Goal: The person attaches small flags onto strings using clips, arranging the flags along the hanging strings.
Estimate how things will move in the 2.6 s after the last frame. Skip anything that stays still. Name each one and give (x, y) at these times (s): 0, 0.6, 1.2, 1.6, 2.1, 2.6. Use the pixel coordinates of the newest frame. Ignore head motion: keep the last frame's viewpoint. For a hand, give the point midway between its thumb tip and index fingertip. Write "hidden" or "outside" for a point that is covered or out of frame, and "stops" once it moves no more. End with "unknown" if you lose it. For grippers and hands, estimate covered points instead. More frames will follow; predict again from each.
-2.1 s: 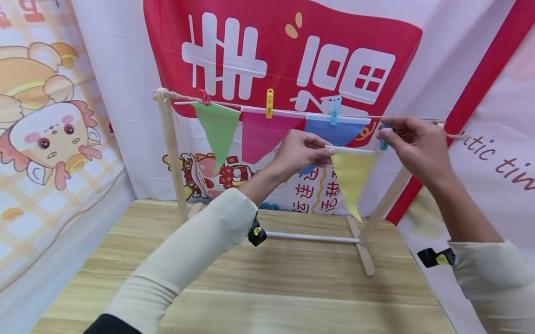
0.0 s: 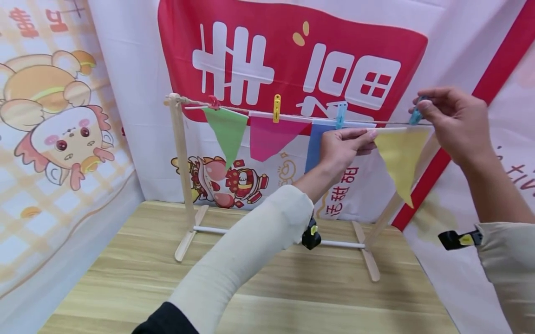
teal clothespin: (417, 113) (416, 116) (413, 118) (411, 120) stops

